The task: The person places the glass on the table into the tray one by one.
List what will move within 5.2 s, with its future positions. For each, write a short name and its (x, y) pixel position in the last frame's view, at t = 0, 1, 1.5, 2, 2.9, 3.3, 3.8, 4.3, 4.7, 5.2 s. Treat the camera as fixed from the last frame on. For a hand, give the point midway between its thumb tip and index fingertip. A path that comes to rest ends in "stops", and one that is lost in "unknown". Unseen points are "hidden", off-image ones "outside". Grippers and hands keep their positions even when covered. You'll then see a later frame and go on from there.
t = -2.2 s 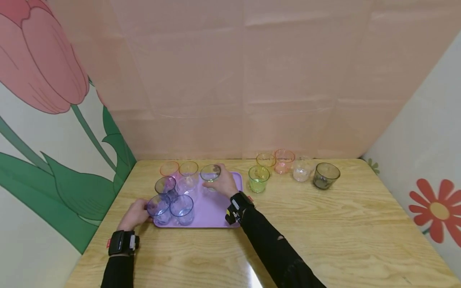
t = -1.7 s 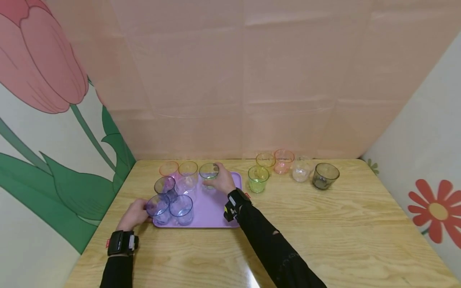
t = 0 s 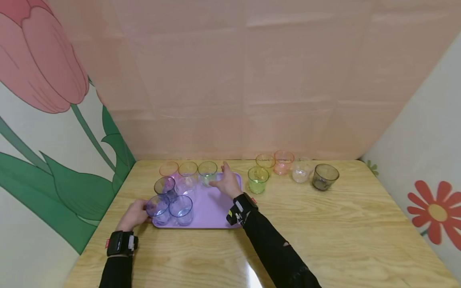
green glass: (258, 179) (258, 179) (258, 179) (257, 179) (258, 179) (257, 179) (250, 180) (243, 181) (235, 184) (228, 185)
right hand: (229, 172) (244, 166) (261, 169) (268, 172) (270, 177) (268, 177) (259, 176) (249, 176) (241, 179) (235, 180)

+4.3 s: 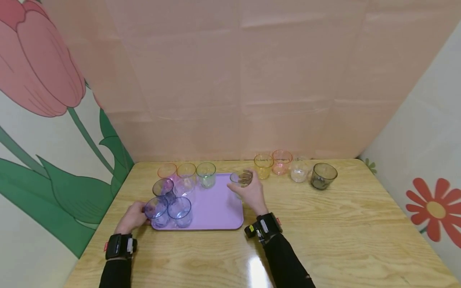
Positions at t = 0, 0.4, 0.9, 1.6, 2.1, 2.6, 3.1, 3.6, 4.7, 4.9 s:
green glass: (241, 182) (233, 184) (227, 186) (213, 192) (208, 194) stops
right hand: (248, 177) (240, 179) (234, 181) (220, 189) (216, 192) (215, 193) (217, 191) (217, 191) (223, 194) (229, 193)

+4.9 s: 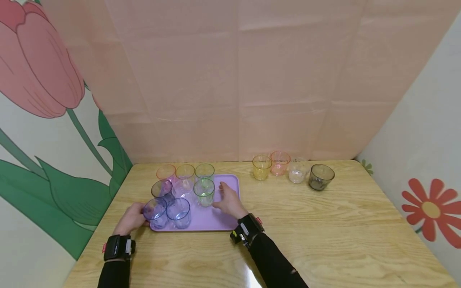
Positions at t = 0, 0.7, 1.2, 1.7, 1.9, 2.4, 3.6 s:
right hand: (228, 194) (246, 185) (272, 171) (305, 164) (315, 164) (333, 168) unknown

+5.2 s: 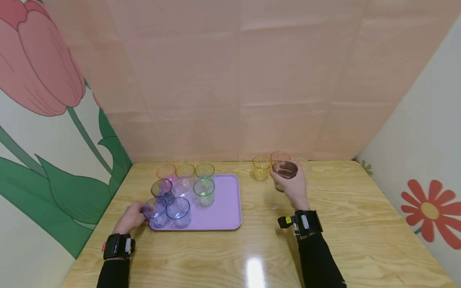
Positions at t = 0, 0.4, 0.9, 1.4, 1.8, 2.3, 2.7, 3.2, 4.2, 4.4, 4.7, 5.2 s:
dark gray glass: (284, 175) (270, 178) (250, 183) (236, 188) (229, 195) (218, 204) (212, 210) (206, 212) (202, 211) stops
right hand: (290, 167) (277, 170) (257, 177) (243, 184) (234, 193) (227, 204) (221, 211) (217, 214) (220, 214) (226, 211) (236, 203) (261, 177)

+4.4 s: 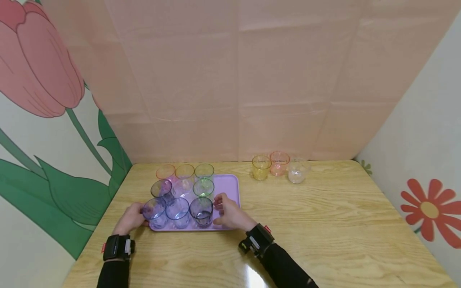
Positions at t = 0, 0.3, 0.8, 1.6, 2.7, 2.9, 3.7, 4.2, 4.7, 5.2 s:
clear glass: (297, 170) (297, 170) (297, 170) (297, 170) (298, 169) (299, 169) (301, 169) (292, 169) (277, 166) (253, 167)
right hand: (226, 212) (236, 204) (261, 177) (315, 166) (314, 166) (313, 165) (310, 163) (299, 161) (285, 158) (260, 159)

